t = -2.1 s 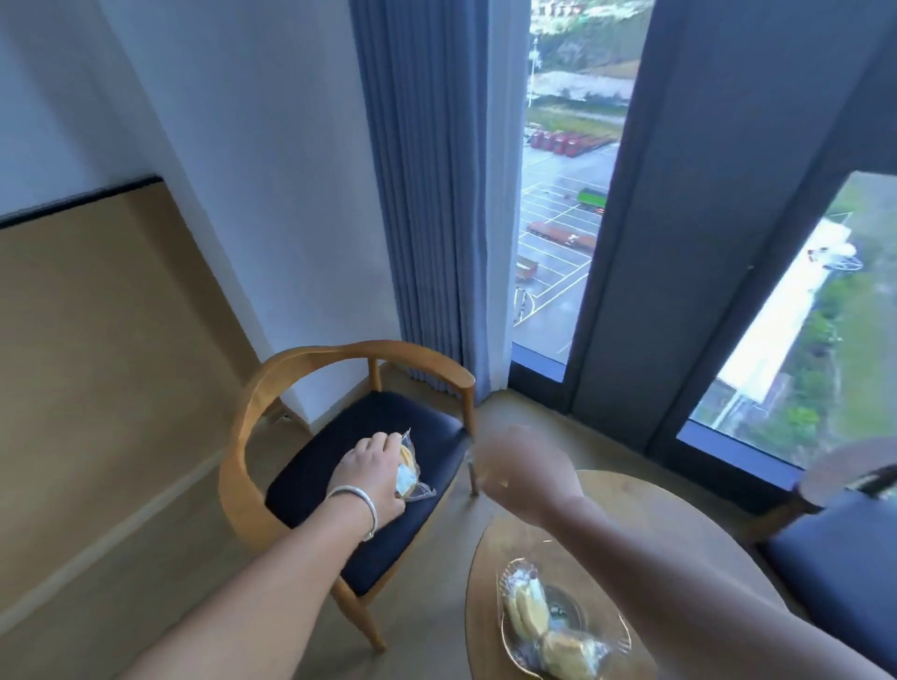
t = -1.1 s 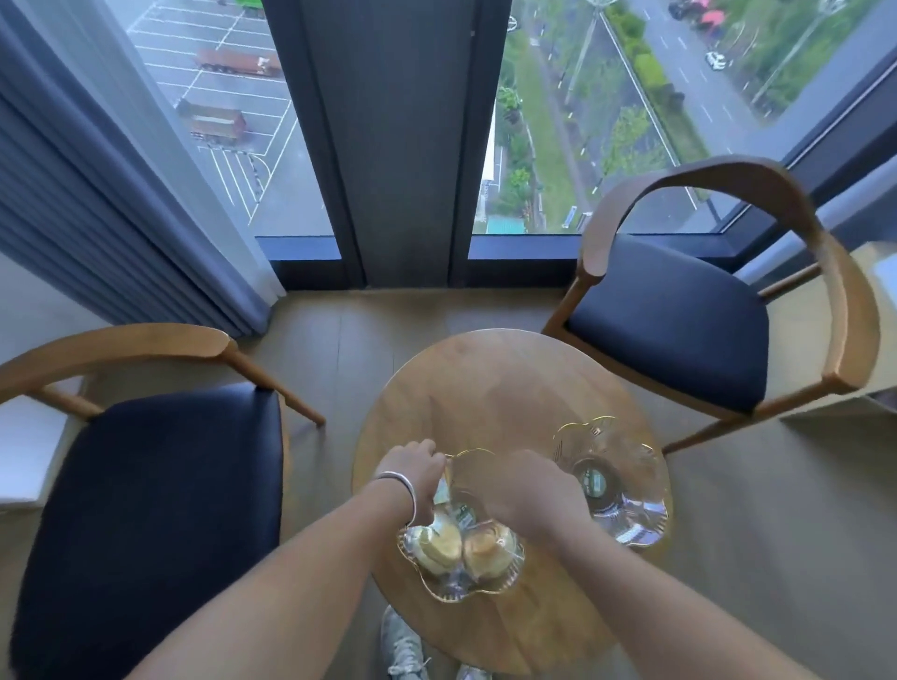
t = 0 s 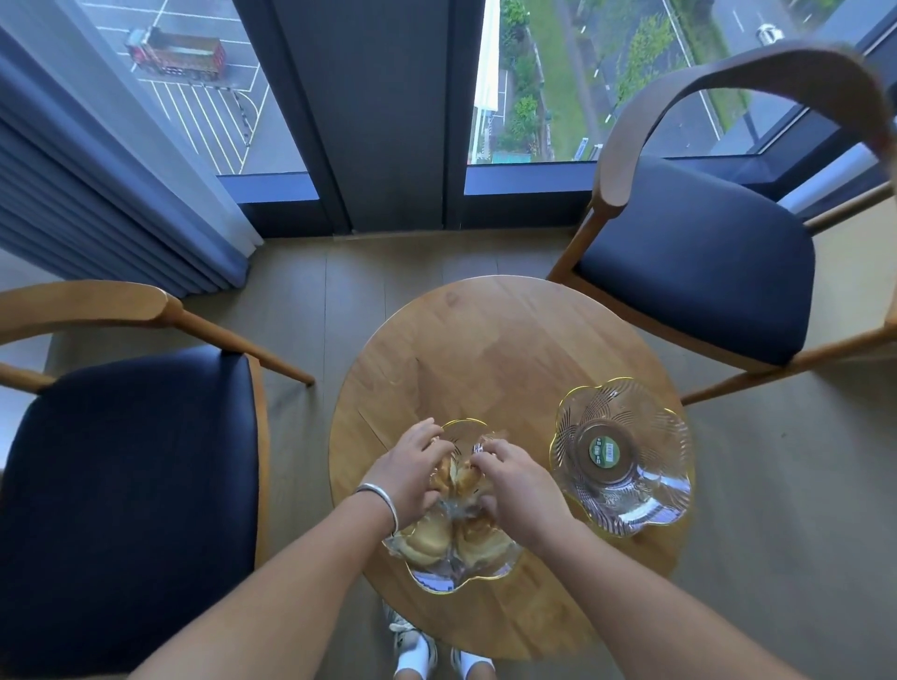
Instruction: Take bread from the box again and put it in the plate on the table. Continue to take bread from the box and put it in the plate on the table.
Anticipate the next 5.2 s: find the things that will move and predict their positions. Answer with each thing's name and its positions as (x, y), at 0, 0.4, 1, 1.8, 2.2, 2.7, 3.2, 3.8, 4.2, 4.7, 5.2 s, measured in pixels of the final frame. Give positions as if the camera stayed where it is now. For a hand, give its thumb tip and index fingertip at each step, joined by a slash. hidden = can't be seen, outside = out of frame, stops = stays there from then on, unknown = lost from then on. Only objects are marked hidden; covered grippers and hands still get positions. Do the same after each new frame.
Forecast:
wrapped pale yellow round bread: (443, 472) (429, 469) (422, 459) (425, 471) (435, 524) hidden hidden hidden hidden hidden hidden
wrapped pale yellow round bread: (468, 474) (477, 475) (481, 458) (475, 480) (506, 524) hidden hidden hidden hidden hidden hidden
left hand: (440, 490)/(450, 441) (448, 469)/(424, 453) (430, 453)/(396, 432) (431, 460)/(401, 413) (489, 379)/(464, 286) outside outside outside outside outside outside
right hand: (482, 498)/(472, 459) (472, 479)/(490, 449) (486, 435)/(516, 444) (483, 455)/(514, 434) (584, 411)/(621, 342) outside outside outside outside outside outside

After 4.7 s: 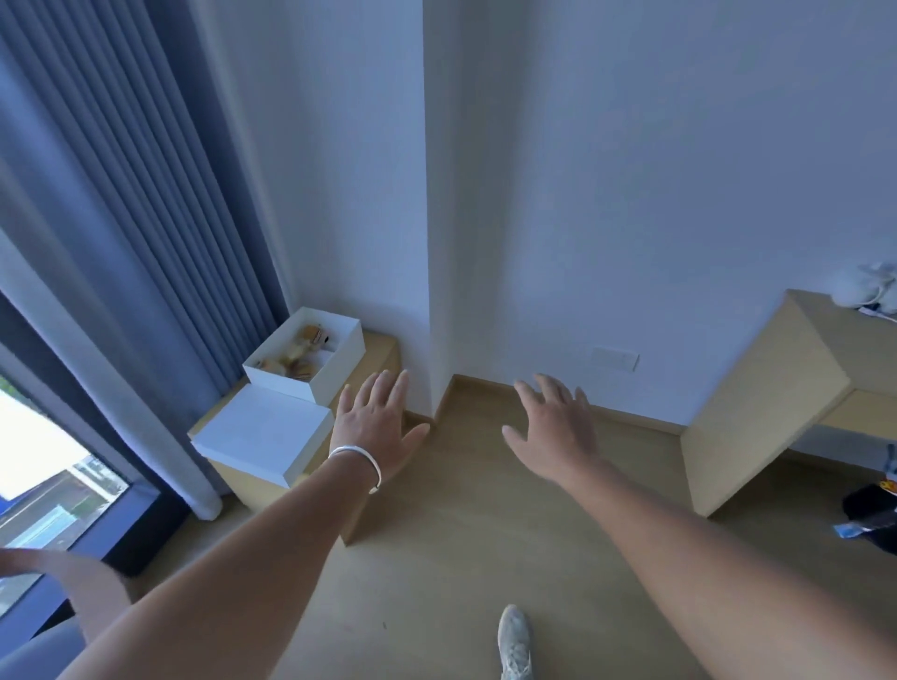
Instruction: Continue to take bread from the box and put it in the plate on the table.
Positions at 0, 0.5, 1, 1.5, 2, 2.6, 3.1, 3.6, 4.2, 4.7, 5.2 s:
wrapped golden bread: (269, 367) (269, 367) (269, 367) (269, 367) (269, 367) (269, 367) (269, 365) (279, 362) (225, 362) (218, 499) outside
wrapped pale yellow round bread: (294, 352) (294, 352) (294, 352) (294, 352) (294, 352) (294, 352) (292, 358) (294, 338) (239, 318) (178, 426) (246, 592)
left hand: (425, 421)/(403, 370) (400, 305)/(375, 272) (352, 254)/(331, 229) (290, 248)/(266, 231) (242, 289)/(205, 282) (286, 344)/(259, 335) (276, 355)/(264, 352) (279, 355)/(274, 353) (228, 359)/(212, 356) (243, 473)/(203, 492) (383, 630)/outside
right hand: (504, 424)/(518, 380) (469, 283)/(472, 253) (400, 242)/(400, 219) (323, 233)/(313, 216) (267, 271)/(247, 259) (298, 325)/(280, 320) (300, 357)/(281, 356) (302, 332)/(283, 334) (250, 315)/(229, 316) (186, 408)/(147, 431) (240, 565)/(215, 623)

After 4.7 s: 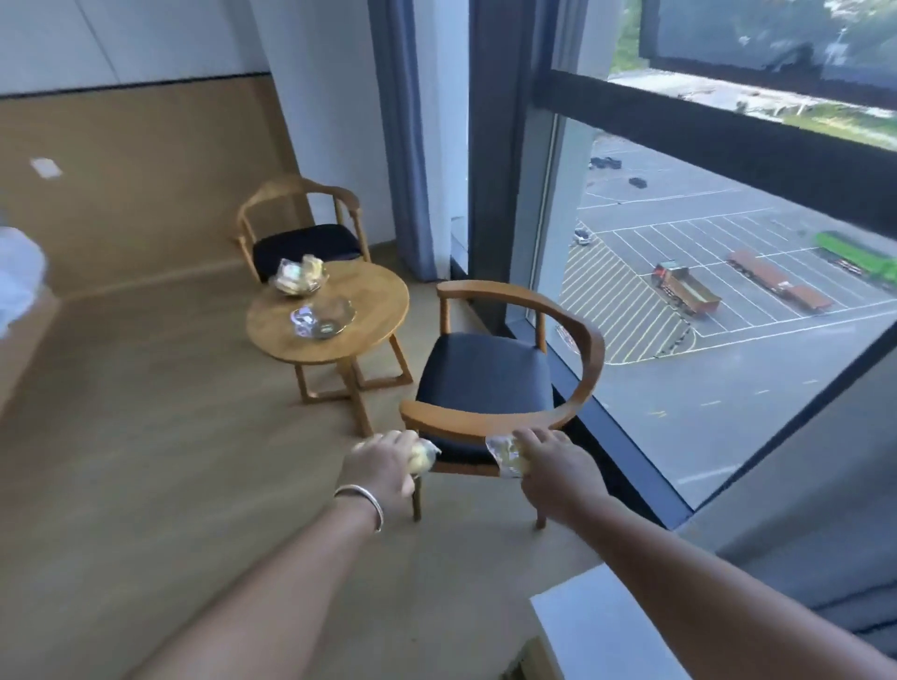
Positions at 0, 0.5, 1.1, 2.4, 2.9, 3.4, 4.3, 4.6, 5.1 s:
wrapped golden bread: (418, 456) (204, 449) (107, 440) (70, 262) (97, 245) (199, 203) (313, 237) (308, 260) (301, 302)
wrapped pale yellow round bread: (509, 454) (300, 415) (193, 399) (137, 259) (144, 244) (237, 215) (319, 264) (308, 281) (307, 315)
left hand: (411, 474)/(416, 440) (198, 464)/(195, 434) (98, 453)/(96, 434) (63, 268)/(65, 257) (90, 250)/(95, 242) (194, 207)/(202, 201) (311, 241)/(324, 239) (305, 265)/(321, 262) (294, 305)/(303, 309)
right hand: (532, 471)/(515, 430) (323, 423)/(298, 394) (210, 403)/(194, 386) (147, 263)/(139, 253) (151, 247)/(147, 237) (241, 220)/(241, 207) (310, 265)/(328, 259) (301, 284)/(317, 277) (301, 314)/(311, 313)

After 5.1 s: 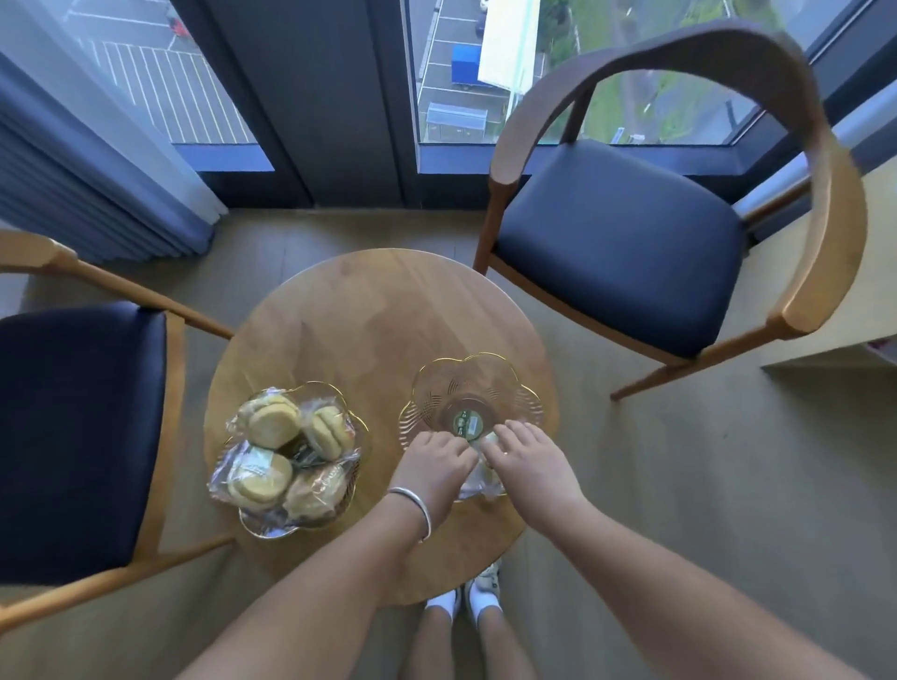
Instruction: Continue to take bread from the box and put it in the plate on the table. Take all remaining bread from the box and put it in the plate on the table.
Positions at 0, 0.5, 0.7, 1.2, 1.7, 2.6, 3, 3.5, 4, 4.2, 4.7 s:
left hand: (450, 480)/(464, 462) (448, 485)/(459, 452) (459, 436)/(466, 390) (684, 321)/(685, 200) outside outside outside outside outside outside outside
right hand: (510, 466)/(493, 444) (505, 465)/(491, 415) (547, 432)/(538, 373) (769, 359)/(863, 252) outside outside outside outside outside outside outside

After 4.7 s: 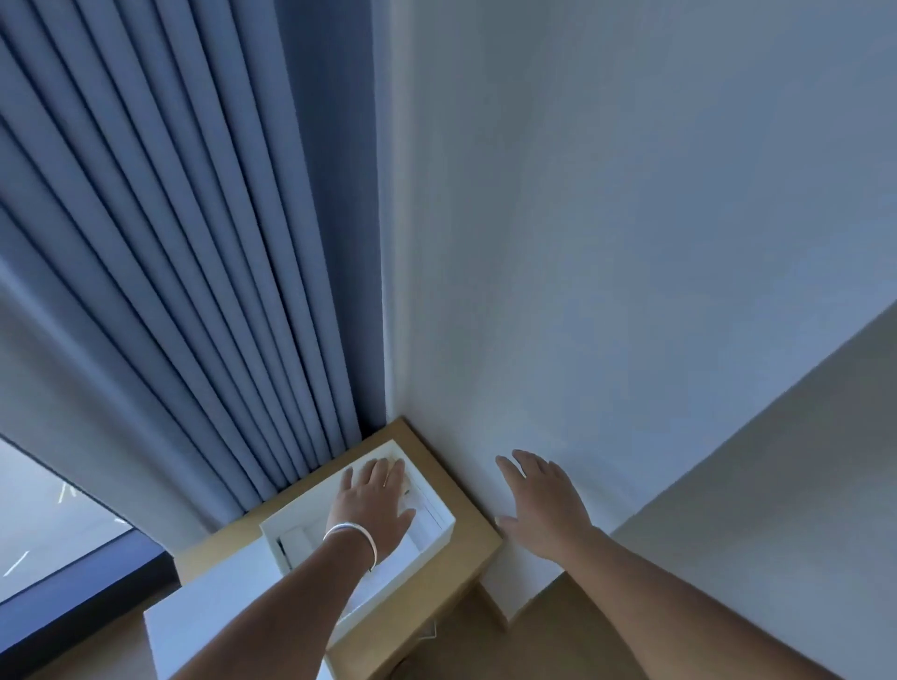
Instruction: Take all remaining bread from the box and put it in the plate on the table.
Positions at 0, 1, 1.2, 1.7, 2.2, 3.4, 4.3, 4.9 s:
wrapped brown bread with dark label: (348, 552) (348, 552) (348, 552) (352, 542) (362, 524) outside hidden hidden
wrapped brown bread with dark label: (386, 490) (386, 490) (386, 490) (376, 494) (380, 485) outside hidden hidden
left hand: (413, 503)/(398, 456) (328, 531)/(295, 503) (348, 535)/(313, 505) (369, 561)/(344, 522) (373, 545)/(351, 515) unknown
right hand: (496, 508)/(499, 449) (379, 501)/(358, 466) (380, 509)/(357, 478) (387, 497)/(361, 490) (387, 493)/(359, 479) outside unknown

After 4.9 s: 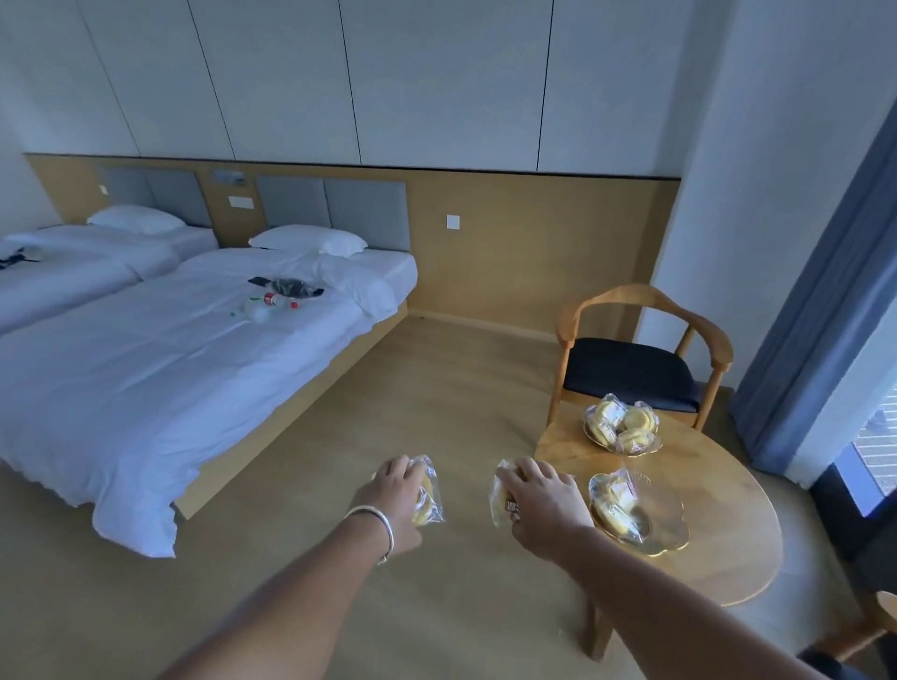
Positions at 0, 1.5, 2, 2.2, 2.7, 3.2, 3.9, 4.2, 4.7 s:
wrapped brown bread with dark label: (423, 494) (453, 302) (561, 298) (608, 313) (659, 374) (667, 443) (668, 488) (665, 492) (662, 495)
wrapped brown bread with dark label: (505, 496) (484, 314) (591, 319) (633, 342) (660, 412) (661, 475) (666, 513) (664, 518) (657, 528)
left hand: (410, 523)/(424, 464) (444, 314)/(456, 295) (547, 309)/(568, 295) (593, 325)/(618, 312) (639, 381)/(681, 377) (645, 447)/(693, 450) (655, 496)/(696, 495) (656, 496)/(686, 496) (653, 501)/(679, 502)
right hand: (514, 518)/(499, 467) (487, 322)/(487, 302) (586, 326)/(600, 305) (631, 347)/(650, 329) (649, 413)/(692, 407) (649, 469)/(692, 483) (644, 501)/(693, 515) (645, 509)/(686, 529) (627, 528)/(659, 531)

